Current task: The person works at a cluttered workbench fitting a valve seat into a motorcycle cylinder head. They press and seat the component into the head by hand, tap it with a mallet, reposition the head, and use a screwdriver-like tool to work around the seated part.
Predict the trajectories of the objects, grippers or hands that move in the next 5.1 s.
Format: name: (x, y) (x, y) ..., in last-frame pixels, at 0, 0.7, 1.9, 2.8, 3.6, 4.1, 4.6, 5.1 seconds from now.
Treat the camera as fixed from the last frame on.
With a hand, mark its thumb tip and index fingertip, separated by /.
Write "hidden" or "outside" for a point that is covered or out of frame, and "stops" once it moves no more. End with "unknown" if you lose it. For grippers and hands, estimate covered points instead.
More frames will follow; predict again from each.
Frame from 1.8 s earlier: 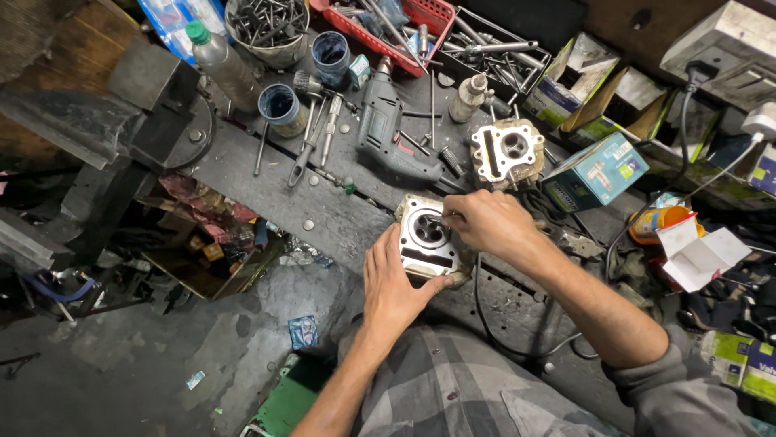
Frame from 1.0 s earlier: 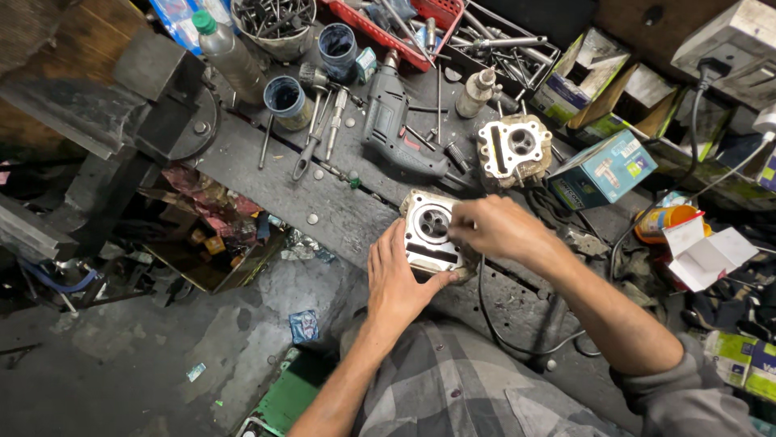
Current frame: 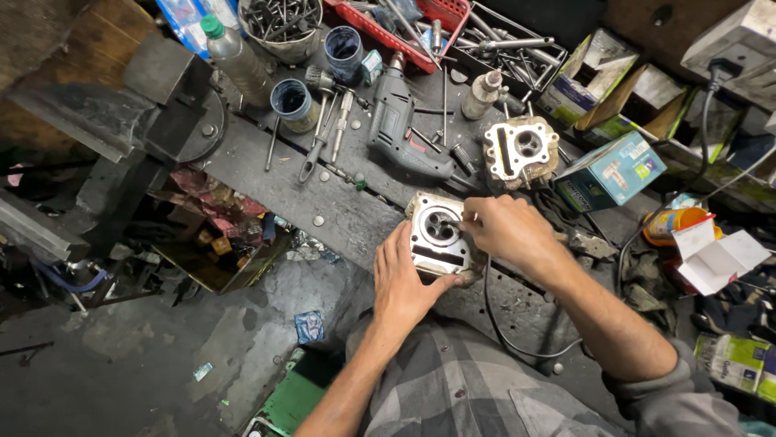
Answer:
right hand: (462, 229)/(468, 225) (464, 220)/(476, 217) (444, 228)/(448, 216) (449, 225)/(455, 217) (453, 216)/(456, 215) (445, 221)/(451, 212) (447, 222)/(452, 211) (441, 233)/(445, 227)

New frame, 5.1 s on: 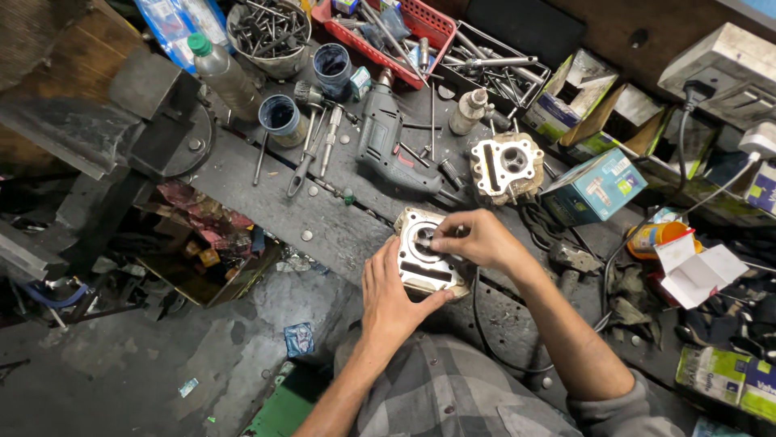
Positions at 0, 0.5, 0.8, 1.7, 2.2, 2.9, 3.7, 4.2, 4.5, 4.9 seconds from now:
finned motorcycle cylinder head: (430, 252) (432, 252) (433, 252) (433, 253) (433, 254) (445, 270) (465, 271) stops
thin metal scraper blade: (441, 238) (443, 235) (446, 241) (464, 231) (469, 245) (492, 275) (503, 296) (492, 296) (494, 289) (489, 294)
left hand: (450, 293)/(393, 238) (451, 294)/(393, 239) (451, 294)/(393, 237) (449, 294)/(393, 238) (448, 294)/(394, 238) (463, 324)/(415, 253) (479, 325)/(446, 246) stops
right hand: (429, 247)/(433, 241) (438, 240)/(444, 229) (439, 249)/(441, 239) (463, 236)/(469, 224) (463, 250)/(467, 240) (494, 290)/(498, 264) (497, 297)/(499, 289) (496, 297)/(495, 289) (498, 296)/(495, 289) (492, 302)/(490, 294)

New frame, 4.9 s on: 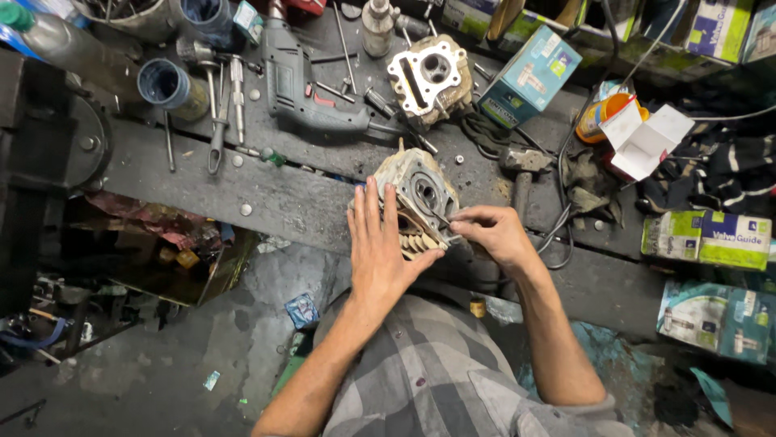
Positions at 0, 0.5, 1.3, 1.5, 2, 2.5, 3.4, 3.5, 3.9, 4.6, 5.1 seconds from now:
thin metal scraper blade: (447, 220) (453, 223) (455, 221) (460, 209) (458, 207) (464, 225) (463, 242) (470, 225) (465, 235) (462, 245) (464, 234)
right hand: (451, 227)/(449, 219) (455, 229)/(453, 223) (455, 224)/(452, 216) (462, 215)/(460, 208) (464, 210)/(464, 202) (461, 230)/(460, 225) (465, 247)/(464, 244) (474, 235)/(474, 232) (470, 238)/(474, 242) (456, 249)/(468, 253) (465, 236)/(474, 246)

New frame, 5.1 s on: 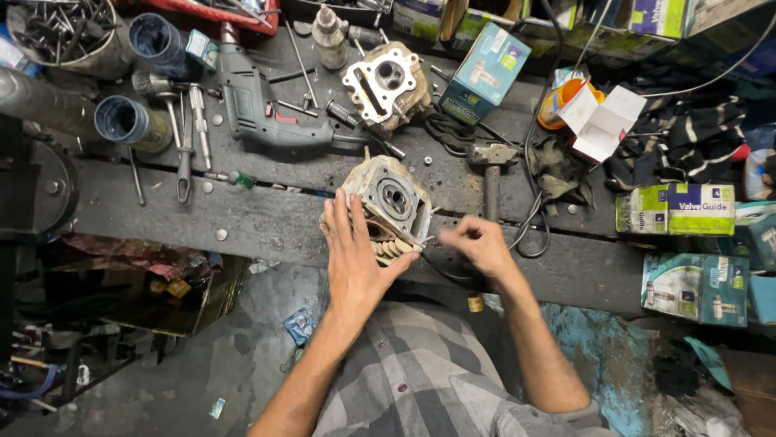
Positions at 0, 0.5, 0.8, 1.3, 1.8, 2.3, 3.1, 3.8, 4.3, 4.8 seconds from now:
right hand: (442, 234)/(452, 243) (443, 231)/(457, 241) (433, 248)/(452, 252) (441, 222)/(454, 232) (433, 238)/(451, 245) (443, 226)/(455, 235) (441, 231)/(456, 240) (435, 231)/(452, 239) (430, 243)/(449, 248) (434, 226)/(450, 232)

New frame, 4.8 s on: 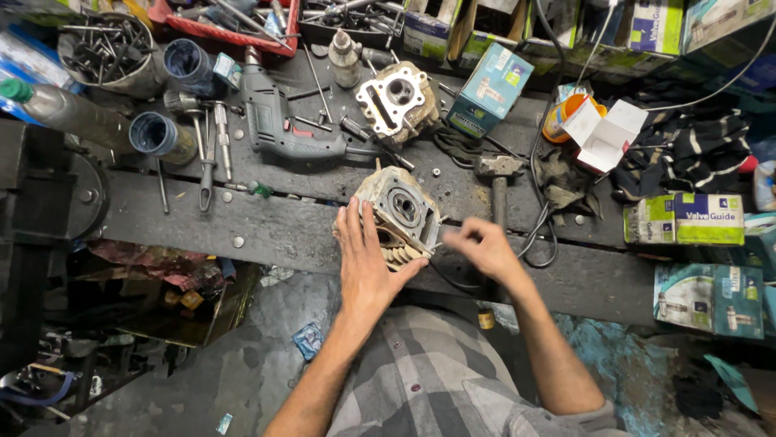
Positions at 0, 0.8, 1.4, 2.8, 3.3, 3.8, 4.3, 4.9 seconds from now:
finned motorcycle cylinder head: (393, 218) (393, 216) (387, 216) (340, 231) stops
thin metal scraper blade: (447, 234) (456, 203) (434, 211) (376, 216) (377, 217) (392, 188) (385, 228) (380, 223)
left hand: (424, 263)/(363, 202) (385, 212)/(352, 178) (386, 201)/(343, 164) (334, 210)/(332, 194) (336, 210)/(336, 193) (332, 208)/(326, 186) (342, 205)/(338, 192) (343, 204)/(337, 193)
right hand: (442, 236)/(458, 243) (459, 208)/(462, 201) (425, 209)/(432, 214) (382, 230)/(381, 222) (392, 229)/(384, 223) (396, 192)/(393, 191) (387, 237)/(390, 229) (396, 236)/(401, 236)

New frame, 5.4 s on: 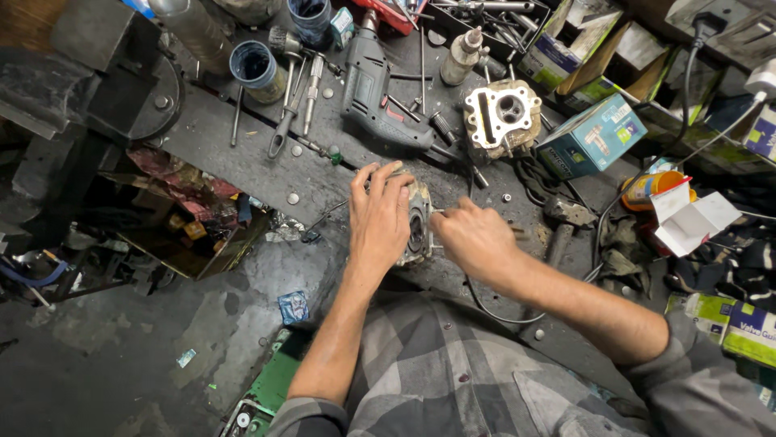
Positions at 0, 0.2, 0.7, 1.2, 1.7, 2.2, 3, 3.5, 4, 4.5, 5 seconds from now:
thin metal scraper blade: (433, 215) (433, 222) (432, 223) (435, 217) (441, 225) (436, 224) (437, 225) (439, 234) (439, 232) (440, 237) (438, 220)
right hand: (449, 234)/(444, 225) (437, 237)/(444, 229) (454, 237)/(446, 229) (435, 228)/(452, 225) (440, 235)/(447, 227) (432, 239)/(440, 232) (437, 233)/(446, 229) (435, 242)/(442, 235) (438, 242)/(444, 237) (439, 247)/(450, 238) (438, 230)/(453, 225)

